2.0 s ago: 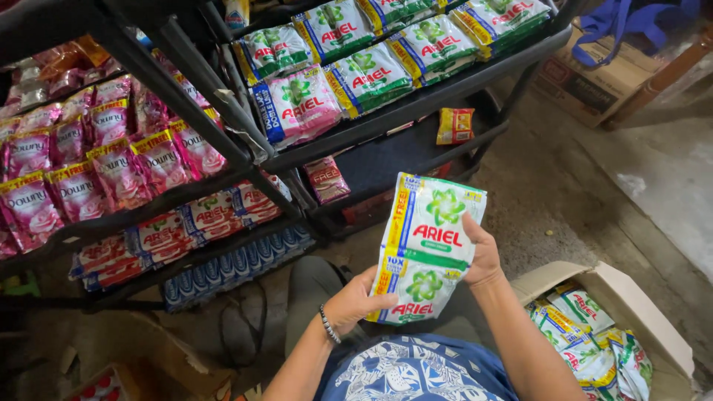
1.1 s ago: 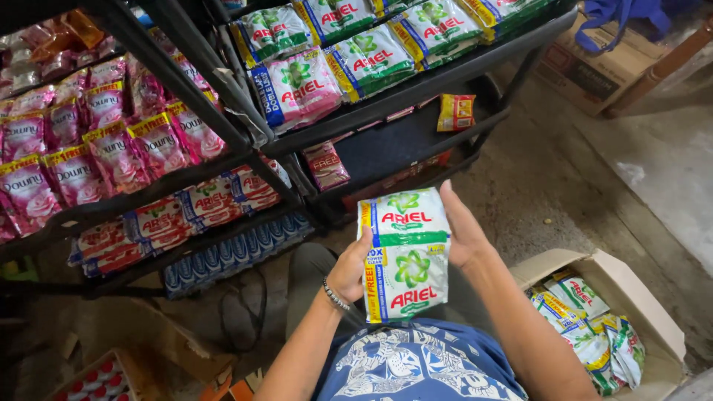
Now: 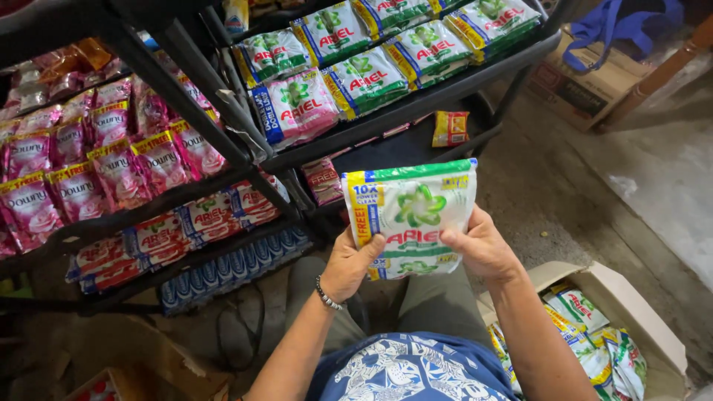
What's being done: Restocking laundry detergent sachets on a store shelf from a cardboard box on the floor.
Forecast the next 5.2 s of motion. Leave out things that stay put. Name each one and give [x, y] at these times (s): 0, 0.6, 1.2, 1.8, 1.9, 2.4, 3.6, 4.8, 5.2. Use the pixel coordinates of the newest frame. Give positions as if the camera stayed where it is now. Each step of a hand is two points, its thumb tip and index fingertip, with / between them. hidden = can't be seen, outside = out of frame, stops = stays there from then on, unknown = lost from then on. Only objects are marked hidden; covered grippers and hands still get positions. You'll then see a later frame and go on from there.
stack of green-and-white Ariel sachets: [412, 217] [402, 235] [391, 236] [408, 228] [410, 230] [412, 231] [425, 252] [396, 236] [402, 244]
left hand: [383, 240]/[383, 222] [378, 250]/[376, 236] [374, 265]/[372, 250] [396, 292]/[391, 276] [397, 290]/[395, 276] [392, 296]/[397, 273] [403, 299]/[416, 281] [358, 239]/[377, 243] [349, 230]/[368, 234]
right hand: [439, 238]/[439, 213] [418, 254]/[416, 237] [410, 246]/[408, 226] [417, 197]/[426, 181] [419, 194]/[428, 178] [422, 192]/[430, 175] [443, 206]/[435, 189] [450, 255]/[427, 244] [447, 223]/[424, 225]

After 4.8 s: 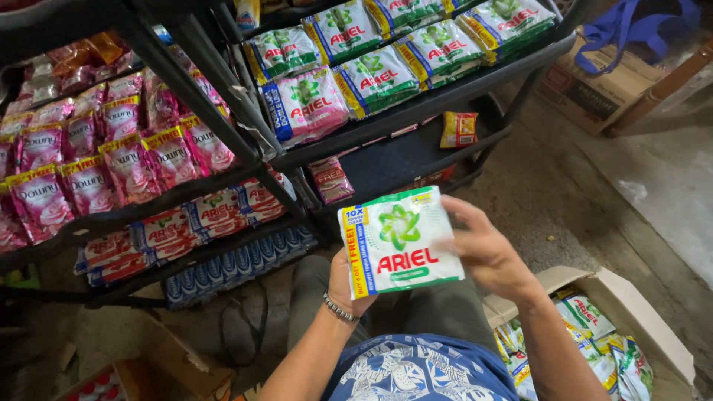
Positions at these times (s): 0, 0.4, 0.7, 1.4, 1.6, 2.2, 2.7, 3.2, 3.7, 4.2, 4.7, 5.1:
stack of green-and-white Ariel sachets: [401, 242] [406, 250] [403, 253] [405, 258] [406, 254] [404, 243] [404, 242] [404, 245] [410, 246] [414, 244] [417, 214] [390, 156]
left hand: [363, 243]/[381, 247] [354, 234]/[373, 239] [349, 224]/[373, 232] [377, 243]/[377, 247] [378, 240]/[377, 242] [395, 249]/[377, 236] [392, 249]/[378, 237] [384, 243]/[375, 236] [388, 241]/[381, 231] [394, 245]/[382, 225] [405, 222]/[385, 209] [359, 163]/[352, 148]
right hand: [455, 263]/[433, 251] [452, 230]/[428, 231] [425, 241]/[422, 238] [425, 241]/[427, 249] [429, 233]/[430, 243] [426, 236]/[430, 230] [418, 244]/[425, 220] [414, 251]/[426, 223] [436, 234]/[430, 231] [443, 231]/[432, 235] [439, 203]/[438, 206] [418, 148]/[416, 149]

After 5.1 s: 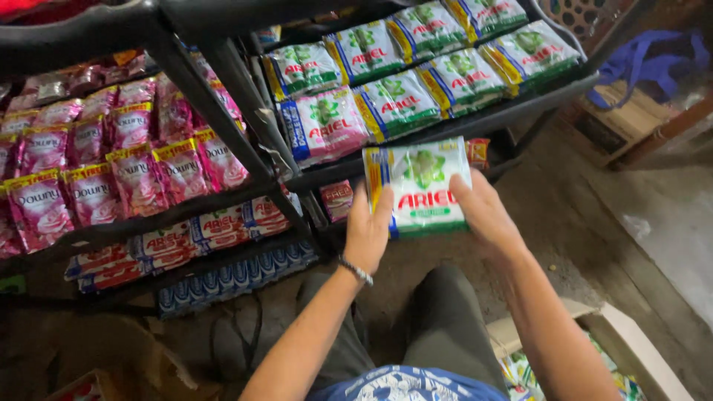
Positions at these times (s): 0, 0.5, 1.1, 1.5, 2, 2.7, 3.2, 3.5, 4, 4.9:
stack of green-and-white Ariel sachets: [419, 187] [340, 65] [315, 87] [319, 70] [310, 80] stops
stack of green-and-white Ariel sachets: hidden hidden hidden hidden hidden [613, 400] [592, 397] [615, 383] [621, 386] [621, 392]
left hand: [389, 192]/[381, 175] [311, 71]/[293, 78] [287, 84]/[284, 86] [296, 73]/[283, 59] [464, 299]/[468, 307] [480, 292]/[496, 302] [490, 291]/[504, 302] [494, 292]/[508, 301] stops
right hand: [449, 182]/[445, 181] [352, 65]/[375, 72] [335, 76]/[342, 81] [352, 73]/[357, 68] [477, 259]/[479, 251] outside outside outside [591, 398]/[599, 391] outside

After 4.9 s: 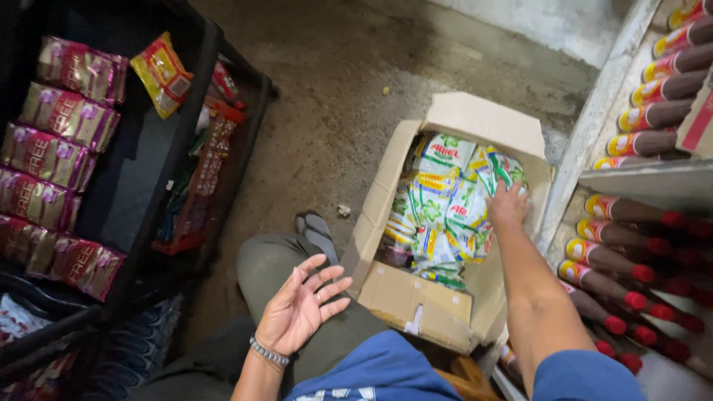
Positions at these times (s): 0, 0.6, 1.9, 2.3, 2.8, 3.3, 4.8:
stack of green-and-white Ariel sachets: [501, 174] [495, 181] outside outside outside outside outside
left hand: [294, 272]/[321, 257] [299, 272]/[327, 258] outside outside/[195, 394] outside/[164, 396] outside/[177, 387] outside
right hand: [487, 197]/[502, 183] [508, 194]/[515, 201] outside/[165, 398] outside/[169, 382] [196, 368]/[205, 346] [202, 353]/[194, 319] [156, 361]/[149, 344]

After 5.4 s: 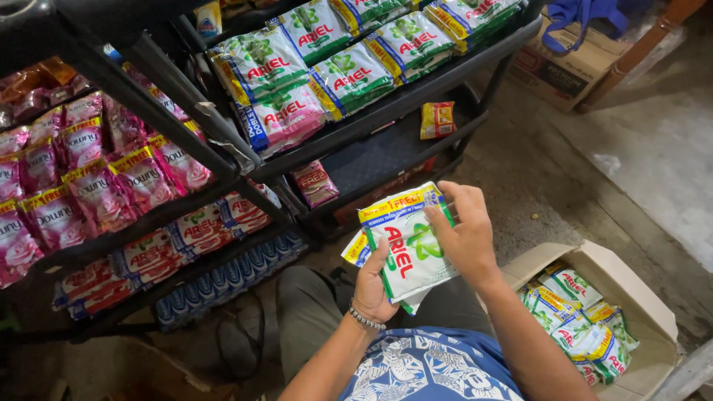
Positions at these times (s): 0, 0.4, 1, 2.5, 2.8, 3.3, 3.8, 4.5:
stack of green-and-white Ariel sachets: [408, 245] [415, 242] [436, 233] [409, 229] [429, 228] [427, 252] [437, 265] [440, 277]
left hand: [380, 244]/[402, 236] [363, 234]/[400, 221] [354, 232]/[394, 228] [372, 235]/[392, 215] [372, 240]/[390, 215] [392, 248]/[396, 241] [393, 250]/[396, 233] [392, 247]/[395, 254]
right hand: [427, 209]/[440, 185] [430, 224]/[437, 215] [481, 209]/[493, 198] [429, 237]/[431, 223] [444, 235]/[452, 216] [437, 250]/[442, 231] [447, 273]/[443, 244] [457, 287]/[450, 265]

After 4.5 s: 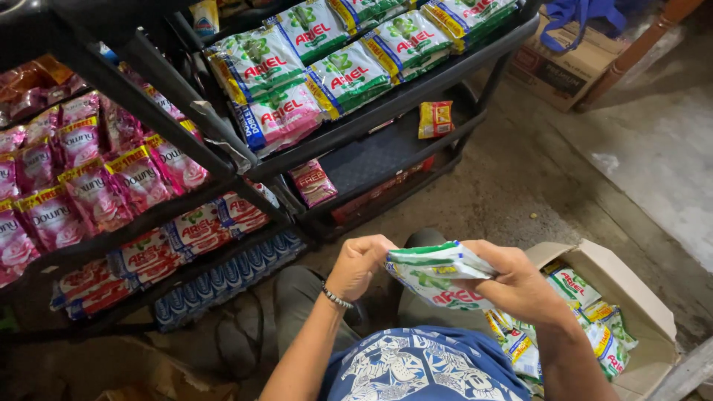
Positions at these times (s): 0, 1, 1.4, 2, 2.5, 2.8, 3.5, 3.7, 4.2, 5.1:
stack of green-and-white Ariel sachets: [441, 274] [440, 280] [444, 279] [439, 279] [440, 279] [440, 280] [424, 261] [429, 277] [430, 287] [429, 280]
left hand: [393, 244]/[396, 251] [428, 248]/[429, 245] [418, 274]/[434, 268] [435, 283]/[427, 267] [433, 265]/[429, 259] [432, 249]/[426, 246] [373, 248]/[403, 240] [404, 268]/[405, 257] [424, 286]/[409, 271] [437, 290]/[419, 263]
right hand: [458, 285]/[452, 262] [446, 295]/[433, 270] [442, 290]/[433, 265] [446, 291]/[432, 264] [439, 291]/[423, 263] [433, 289]/[422, 263] [432, 254]/[436, 237] [441, 266]/[445, 258] [450, 274]/[459, 265] [456, 249]/[457, 251]

